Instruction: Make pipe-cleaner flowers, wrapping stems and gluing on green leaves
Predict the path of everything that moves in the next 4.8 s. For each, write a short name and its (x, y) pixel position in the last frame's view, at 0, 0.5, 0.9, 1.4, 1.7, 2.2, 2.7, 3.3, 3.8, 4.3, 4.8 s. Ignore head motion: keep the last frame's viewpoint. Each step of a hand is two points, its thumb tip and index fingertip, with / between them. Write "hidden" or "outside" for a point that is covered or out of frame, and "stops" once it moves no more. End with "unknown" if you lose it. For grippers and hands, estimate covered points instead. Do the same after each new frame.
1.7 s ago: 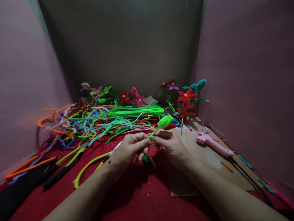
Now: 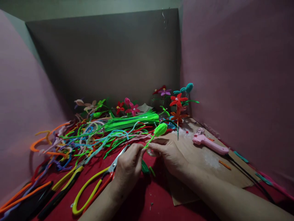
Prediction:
left hand: (144, 151)/(147, 152) (146, 150)/(149, 153) (149, 148)/(148, 156) (150, 152)/(150, 154) (148, 149)/(149, 154) (149, 149)/(150, 157) (150, 149)/(148, 154) (146, 149)/(147, 154) (147, 148)/(145, 155) (147, 147)/(147, 155) (148, 150)/(149, 158)
right hand: (149, 145)/(150, 148) (149, 148)/(149, 151) (149, 148)/(147, 150) (149, 146)/(150, 151) (149, 147)/(148, 152) (149, 147)/(146, 148) (149, 145)/(151, 149) (149, 151)/(147, 152) (149, 149)/(151, 151) (148, 149)/(150, 151) (147, 152)/(147, 147)

